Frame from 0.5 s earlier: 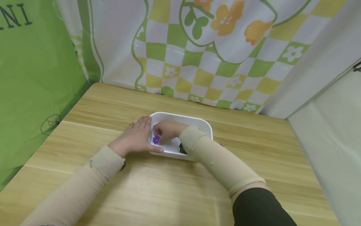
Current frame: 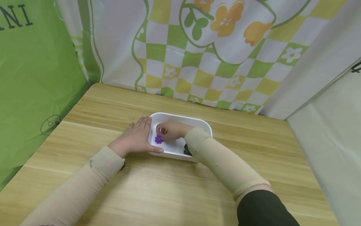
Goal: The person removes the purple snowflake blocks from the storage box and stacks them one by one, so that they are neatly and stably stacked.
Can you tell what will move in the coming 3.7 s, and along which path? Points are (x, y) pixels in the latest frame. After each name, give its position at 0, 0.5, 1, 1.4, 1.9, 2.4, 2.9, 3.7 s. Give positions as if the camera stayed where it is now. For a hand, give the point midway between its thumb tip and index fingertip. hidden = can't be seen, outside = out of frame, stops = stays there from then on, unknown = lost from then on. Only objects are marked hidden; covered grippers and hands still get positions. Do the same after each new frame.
purple snowflake block: (159, 139) (176, 132) (190, 128) (201, 128) (212, 127) (221, 137) (221, 146) (220, 147)
right hand: (164, 137) (180, 129) (194, 126) (205, 125) (217, 125) (227, 135) (226, 143) (225, 144)

